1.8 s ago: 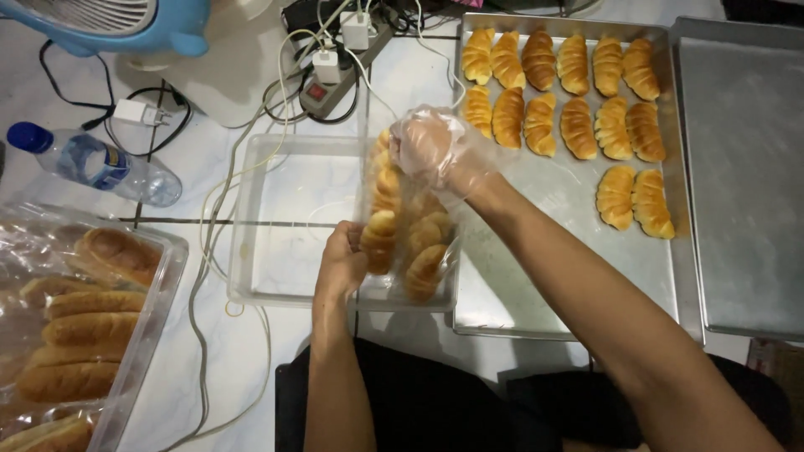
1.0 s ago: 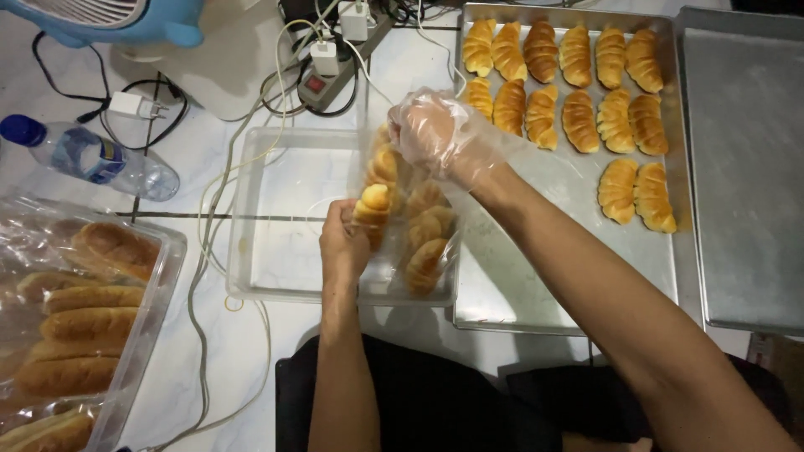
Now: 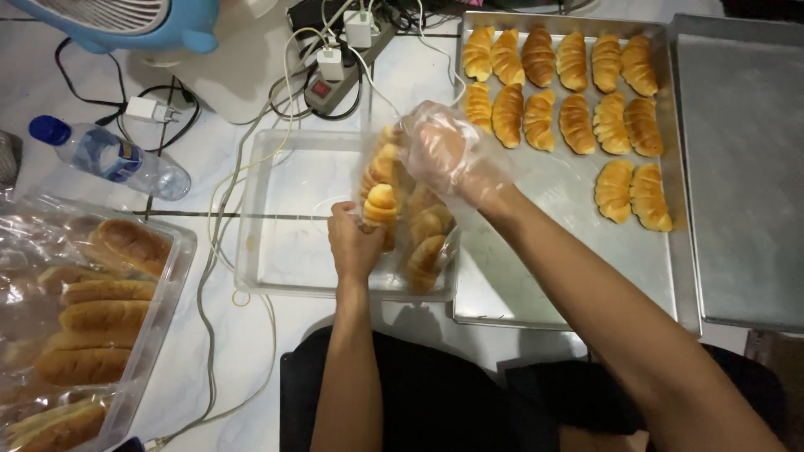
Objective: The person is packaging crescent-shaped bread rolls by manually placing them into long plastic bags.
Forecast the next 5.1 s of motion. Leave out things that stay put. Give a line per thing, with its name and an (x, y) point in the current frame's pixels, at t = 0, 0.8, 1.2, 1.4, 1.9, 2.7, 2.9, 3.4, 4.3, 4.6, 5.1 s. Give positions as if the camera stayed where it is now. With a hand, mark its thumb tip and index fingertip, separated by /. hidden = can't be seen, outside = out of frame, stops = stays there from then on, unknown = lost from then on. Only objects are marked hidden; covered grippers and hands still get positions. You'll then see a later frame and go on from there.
left hand: (382, 226)/(353, 207) (384, 233)/(359, 212) (399, 226)/(365, 197) (395, 223)/(364, 198) (399, 224)/(372, 203) (399, 225)/(356, 199) (401, 227)/(364, 200) (398, 233)/(363, 200) (382, 224)/(352, 195) (368, 218)/(358, 195) (369, 214)/(358, 196)
right hand: (398, 157)/(411, 152) (442, 200)/(436, 176) (457, 211)/(453, 186) (448, 199)/(440, 180) (442, 207)/(437, 189) (469, 214)/(462, 195) (472, 213)/(463, 195) (479, 219)/(470, 198) (474, 243)/(469, 225) (460, 245)/(455, 228) (458, 245)/(453, 226)

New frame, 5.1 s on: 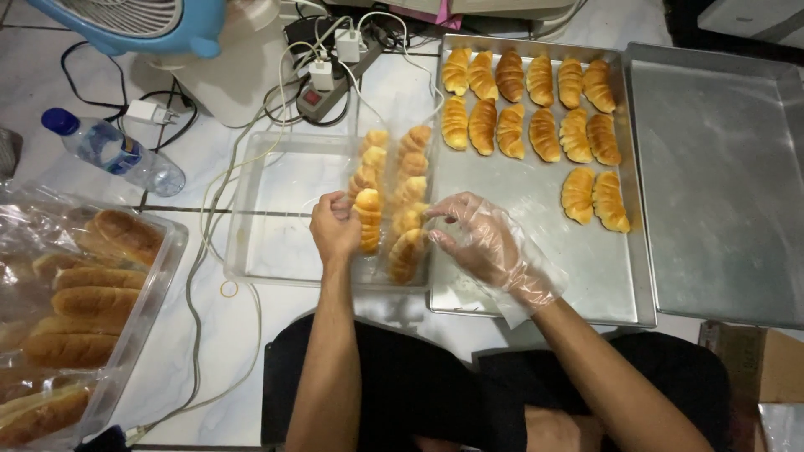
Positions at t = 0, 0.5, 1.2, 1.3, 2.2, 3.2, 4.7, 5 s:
left hand: (353, 213)/(344, 196) (350, 207)/(333, 188) (353, 211)/(333, 189) (353, 212)/(331, 188) (356, 220)/(338, 187) (356, 213)/(332, 180) outside outside
right hand: (432, 234)/(428, 217) (431, 232)/(427, 217) (459, 242)/(451, 223) (468, 247)/(463, 225) (533, 287)/(532, 263) (590, 307)/(588, 277) outside outside

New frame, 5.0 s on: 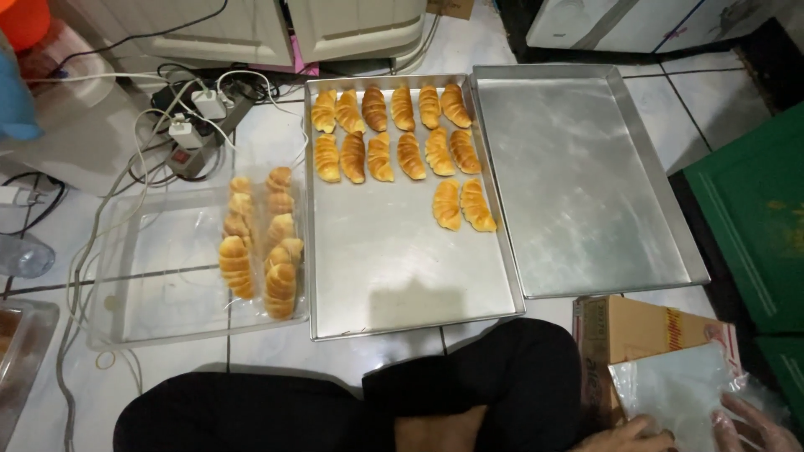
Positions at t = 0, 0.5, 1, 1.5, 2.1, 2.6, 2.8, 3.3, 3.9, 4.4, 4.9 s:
empty long clear plastic bag: hidden hidden hidden (643, 405) (488, 328) (422, 279) (393, 287) (376, 286) (375, 290) (375, 286) (373, 283)
right hand: (710, 415)/(721, 400) (705, 409)/(716, 393) (728, 414)/(734, 391) (743, 399)/(730, 370) (531, 289)/(528, 264) (418, 261)/(416, 263) (397, 268)/(395, 271) (385, 280)/(383, 285) stops

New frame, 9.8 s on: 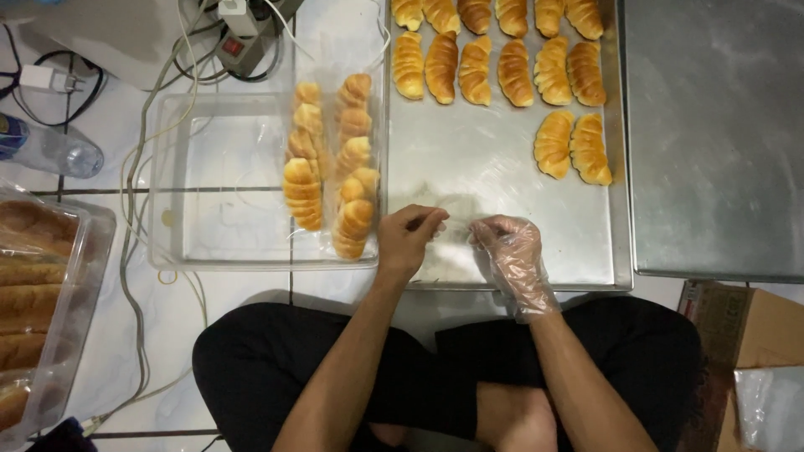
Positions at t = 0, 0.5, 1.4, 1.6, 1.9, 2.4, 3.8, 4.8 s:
empty long clear plastic bag: (457, 232) (457, 233) (457, 231) (457, 231) (457, 231) (458, 230) (473, 230) (478, 239)
left hand: (447, 211)/(445, 214) (448, 213)/(445, 212) (448, 213)/(445, 211) (449, 213)/(445, 212) (449, 213)/(445, 212) (449, 214)/(445, 211) (460, 221)/(452, 221) (473, 235)/(466, 233)
right hand: (464, 224)/(462, 231) (468, 222)/(465, 230) (466, 221)/(463, 231) (465, 222)/(463, 231) (464, 221)/(461, 229) (466, 219)/(464, 229) (495, 219)/(494, 205) (473, 242)/(481, 225)

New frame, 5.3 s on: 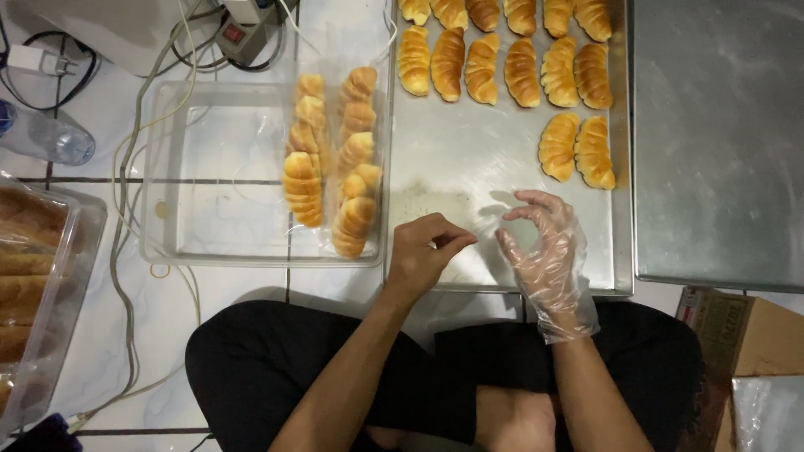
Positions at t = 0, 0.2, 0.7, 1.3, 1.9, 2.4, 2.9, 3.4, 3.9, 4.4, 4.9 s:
empty long clear plastic bag: (485, 239) (486, 237) (480, 244) (480, 233) (480, 234) (482, 236) (490, 236) (497, 249) (490, 241) (486, 239) (481, 242)
left hand: (479, 238)/(472, 235) (477, 238)/(470, 233) (477, 240)/(472, 238) (468, 225)/(460, 224) (473, 230)/(465, 228) (473, 234)/(468, 232) (476, 235)/(472, 232) (485, 255)/(478, 250) (480, 246)/(473, 245) (478, 245)/(476, 242) (476, 239)/(474, 238)
right hand: (497, 225)/(507, 220) (505, 223)/(510, 221) (476, 243)/(483, 237) (499, 228)/(506, 230) (486, 250)/(491, 226) (488, 241)/(497, 228) (506, 263)/(511, 233) (512, 281)/(508, 251) (499, 252)/(511, 228) (473, 254)/(488, 228) (462, 268)/(484, 242)

